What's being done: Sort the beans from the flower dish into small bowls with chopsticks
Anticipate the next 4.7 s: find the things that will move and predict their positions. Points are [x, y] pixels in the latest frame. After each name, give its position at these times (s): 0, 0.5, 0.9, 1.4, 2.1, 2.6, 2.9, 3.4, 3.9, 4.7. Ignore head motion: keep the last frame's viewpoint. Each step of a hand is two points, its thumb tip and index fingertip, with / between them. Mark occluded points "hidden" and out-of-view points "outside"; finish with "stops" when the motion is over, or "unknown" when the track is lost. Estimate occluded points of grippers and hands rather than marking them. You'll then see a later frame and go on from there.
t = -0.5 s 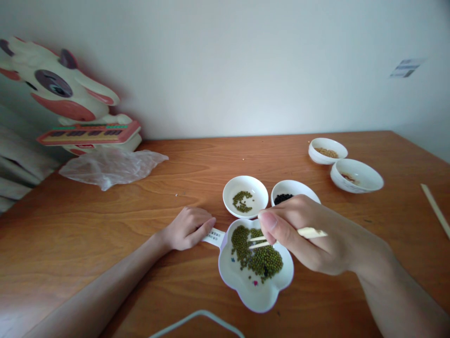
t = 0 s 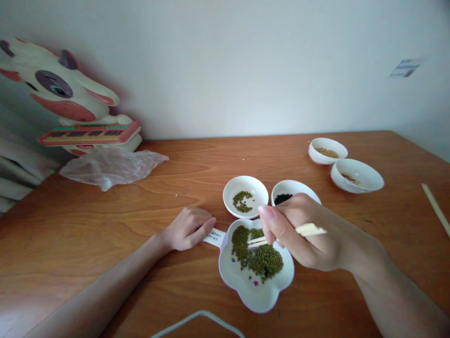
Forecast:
pair of wooden chopsticks: [283, 236] [334, 212] [316, 211] [296, 242] [282, 249] [284, 239] [286, 244] [283, 241] [283, 240] [299, 256]
right hand: [261, 216]/[275, 246] [342, 175]/[306, 219] [312, 188]/[295, 219] [293, 234]/[300, 252] [252, 237]/[276, 257] [255, 225]/[280, 247] [276, 237]/[285, 253] [261, 230]/[289, 249] [259, 234]/[289, 248] [291, 286]/[287, 264]

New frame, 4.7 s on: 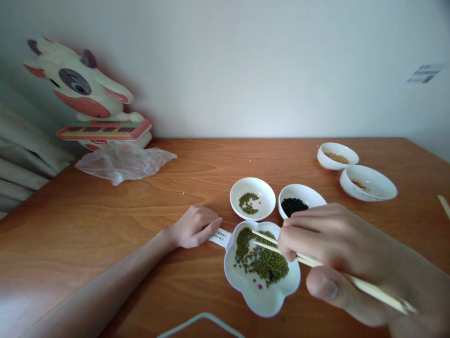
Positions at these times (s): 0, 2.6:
pair of wooden chopsticks: [313, 263] [290, 276]
right hand: [310, 292]/[298, 269] [292, 286]/[329, 324]

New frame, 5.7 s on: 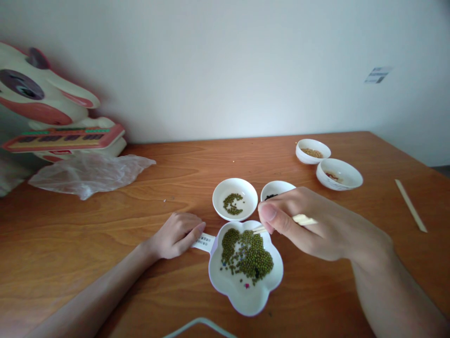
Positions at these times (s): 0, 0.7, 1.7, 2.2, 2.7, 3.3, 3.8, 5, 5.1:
pair of wooden chopsticks: [282, 225] [282, 224] [281, 226] [282, 227] [328, 217] [319, 228] [304, 227] [290, 231] [297, 234]
left hand: [202, 228]/[192, 240] [202, 228]/[192, 240] [202, 228]/[191, 240] [202, 228]/[192, 241] [202, 228]/[192, 241] [203, 228]/[192, 240] [204, 228]/[192, 240] [206, 211]/[191, 226] [206, 211]/[191, 225]

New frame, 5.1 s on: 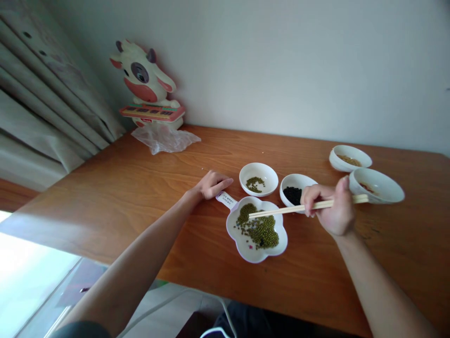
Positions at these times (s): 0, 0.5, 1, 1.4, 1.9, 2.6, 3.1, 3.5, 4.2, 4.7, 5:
pair of wooden chopsticks: [306, 207] [307, 225] [308, 223] [307, 217] [299, 220] [297, 225] [303, 224] [324, 209] [300, 220] stops
left hand: [232, 181]/[219, 190] [231, 188]/[218, 192] [231, 195]/[220, 198] [232, 196]/[221, 200] stops
right hand: [348, 178]/[309, 212] [336, 192]/[313, 231] [349, 189]/[317, 229] [349, 191]/[310, 224] [338, 209]/[297, 226] [321, 214]/[292, 230] [338, 211]/[299, 229] [394, 212]/[329, 215] [347, 206]/[300, 226] [332, 209]/[293, 228] [335, 209]/[295, 229]

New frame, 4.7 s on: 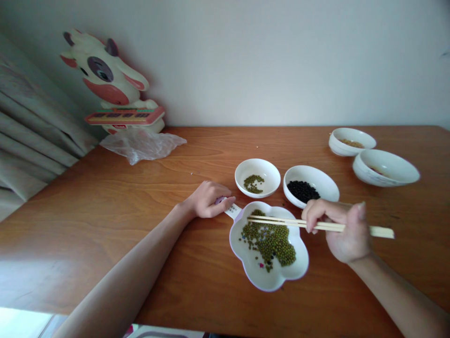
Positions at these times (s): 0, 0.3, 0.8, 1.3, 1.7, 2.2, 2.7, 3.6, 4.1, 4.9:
pair of wooden chopsticks: [316, 225] [318, 226] [319, 222] [316, 223] [326, 225] [322, 224] [321, 226] [320, 223] [321, 225] [316, 224]
right hand: [365, 207]/[312, 234] [369, 206]/[314, 236] [376, 198]/[317, 230] [358, 199]/[312, 230] [379, 202]/[321, 233] [380, 203]/[320, 232] [369, 202]/[318, 234] [372, 201]/[315, 230] [368, 200]/[318, 233] [370, 203]/[312, 232]

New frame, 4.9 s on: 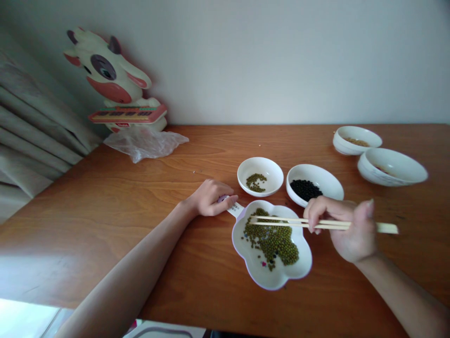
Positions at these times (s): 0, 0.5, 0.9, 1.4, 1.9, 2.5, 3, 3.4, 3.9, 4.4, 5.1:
pair of wooden chopsticks: [320, 223] [321, 225] [322, 225] [323, 226] [332, 226] [325, 225] [325, 225] [322, 224] [321, 225] [321, 225] [329, 224]
right hand: [377, 202]/[316, 231] [368, 201]/[317, 233] [371, 204]/[316, 234] [365, 203]/[316, 235] [394, 207]/[325, 235] [384, 206]/[320, 234] [377, 201]/[321, 234] [360, 196]/[317, 231] [329, 207]/[314, 231] [340, 200]/[314, 233] [380, 201]/[322, 232]

